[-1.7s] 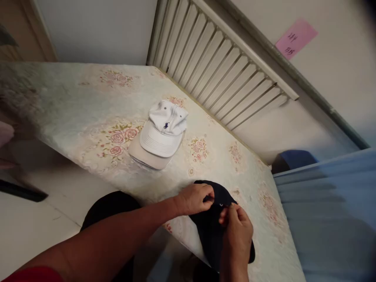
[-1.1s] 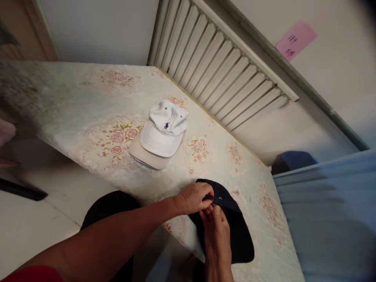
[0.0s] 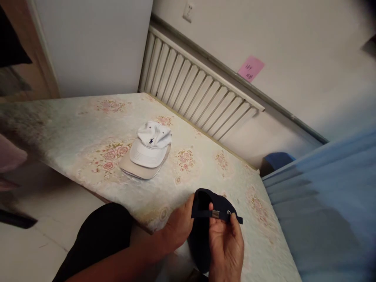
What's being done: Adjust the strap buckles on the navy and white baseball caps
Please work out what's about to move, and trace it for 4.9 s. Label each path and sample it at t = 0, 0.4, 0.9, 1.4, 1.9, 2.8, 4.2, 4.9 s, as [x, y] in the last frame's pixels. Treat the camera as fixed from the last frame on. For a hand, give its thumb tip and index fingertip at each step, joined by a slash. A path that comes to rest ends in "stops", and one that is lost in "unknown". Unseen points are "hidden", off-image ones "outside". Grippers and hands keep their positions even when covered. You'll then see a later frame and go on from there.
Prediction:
navy baseball cap: [209, 221] [229, 232] [243, 248] [246, 254] [240, 256] [232, 261] [221, 256] [221, 258]
right hand: [232, 211]/[231, 205] [258, 236]/[255, 219] [257, 258]/[253, 236] [266, 261]/[258, 246] [262, 249]/[252, 244] [240, 255]/[240, 257] [241, 252]/[244, 244] [242, 253]/[243, 244]

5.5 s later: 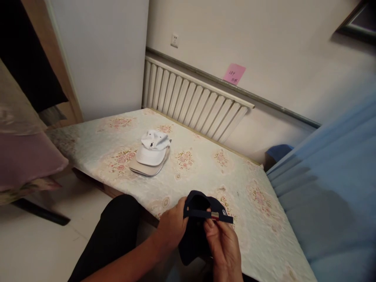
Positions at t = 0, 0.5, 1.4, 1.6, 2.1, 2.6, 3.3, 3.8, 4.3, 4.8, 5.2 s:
navy baseball cap: [201, 220] [208, 191] [209, 186] [206, 186] [204, 188] [203, 188] [210, 191] [209, 191] [210, 192] [212, 191] [217, 193]
left hand: [190, 210]/[189, 200] [192, 180]/[192, 172] [206, 193]/[210, 183] [215, 190]/[220, 185] [216, 188]/[217, 193] [218, 190]/[216, 194] [214, 183]/[215, 187] [192, 200]/[191, 177] [188, 192]/[192, 180] [198, 216]/[200, 210] [194, 179]/[204, 179]
right hand: [213, 215]/[216, 210] [217, 186]/[221, 183] [214, 186]/[216, 185] [213, 189]/[216, 185] [212, 189]/[211, 190] [208, 191]/[208, 201] [218, 191]/[215, 195] [223, 193]/[219, 195] [225, 194]/[222, 197] [230, 195]/[228, 197] [232, 200]/[231, 199]

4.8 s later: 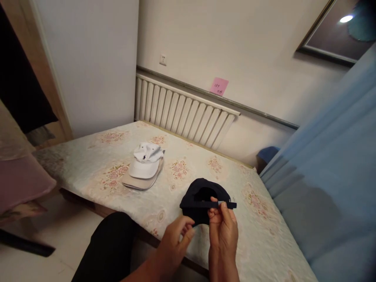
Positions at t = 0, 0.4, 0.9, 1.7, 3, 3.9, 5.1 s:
navy baseball cap: [204, 200] [209, 201] [206, 200] [215, 223] [230, 252] [214, 233] [210, 215]
left hand: [192, 227]/[194, 220] [186, 189]/[197, 188] [184, 189]/[193, 185] [192, 203]/[202, 199] [206, 218]/[216, 215] [189, 206]/[202, 204] [193, 203]/[205, 198]
right hand: [221, 201]/[220, 204] [223, 207]/[223, 206] [225, 208]/[228, 199] [242, 229]/[241, 219] [262, 257]/[260, 238] [245, 244]/[244, 231] [251, 240]/[235, 220]

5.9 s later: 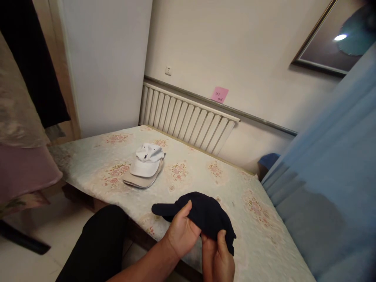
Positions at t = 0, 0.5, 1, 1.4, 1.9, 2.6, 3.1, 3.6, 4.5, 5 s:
navy baseball cap: [202, 214] [210, 222] [211, 216] [218, 224] [213, 222] [208, 232] [203, 232] [203, 232] [192, 213] [194, 213]
left hand: [192, 201]/[203, 198] [197, 208]/[210, 207] [190, 203]/[199, 196] [199, 216]/[208, 207] [182, 200]/[204, 204] [181, 199]/[200, 205] [188, 208]/[200, 212] [189, 209]/[202, 213] [183, 202]/[189, 200] [175, 195]/[180, 191]
right hand: [218, 232]/[214, 224] [216, 230]/[211, 222] [227, 231]/[214, 220] [220, 233]/[216, 222] [228, 231]/[218, 218] [229, 236]/[221, 231] [227, 234]/[212, 228] [227, 236]/[214, 230] [210, 235]/[205, 225] [218, 240]/[211, 234]

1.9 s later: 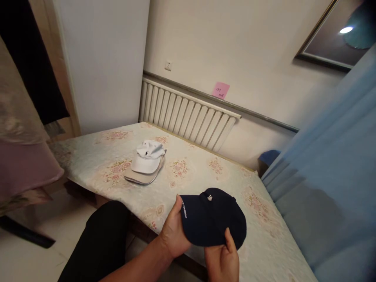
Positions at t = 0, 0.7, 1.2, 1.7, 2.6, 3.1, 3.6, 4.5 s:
navy baseball cap: [214, 217] [209, 226] [205, 226] [204, 226] [193, 208] [195, 208] [193, 210] [189, 213]
left hand: [183, 196]/[205, 199] [182, 195]/[201, 200] [189, 203]/[201, 208] [190, 204]/[203, 208] [184, 198]/[190, 195] [177, 191]/[181, 187] [183, 195]/[190, 191] [186, 200]/[188, 196]
right hand: [229, 225]/[219, 213] [229, 230]/[222, 225] [228, 228]/[213, 223] [227, 230]/[215, 224] [211, 229]/[206, 220] [219, 234]/[212, 228] [215, 233]/[215, 230] [211, 235]/[211, 227]

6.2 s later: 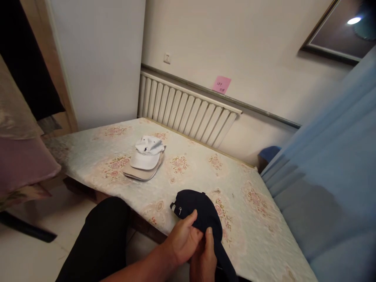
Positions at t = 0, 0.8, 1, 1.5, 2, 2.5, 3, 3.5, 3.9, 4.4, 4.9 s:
navy baseball cap: [200, 217] [207, 222] [205, 221] [200, 219] [202, 221] [202, 220] [200, 220] [204, 224] [204, 225] [204, 225] [206, 229]
left hand: [199, 210]/[206, 218] [193, 207]/[201, 206] [196, 210]/[203, 209] [199, 215]/[204, 212] [200, 229]/[200, 222] [195, 212]/[201, 213] [196, 213]/[202, 213] [198, 214]/[199, 214] [196, 212]/[197, 212] [191, 206]/[196, 205] [191, 208]/[200, 206]
right hand: [207, 229]/[196, 225] [211, 229]/[201, 224] [208, 233]/[205, 224] [209, 228]/[196, 225] [209, 232]/[207, 229] [212, 229]/[200, 225] unknown

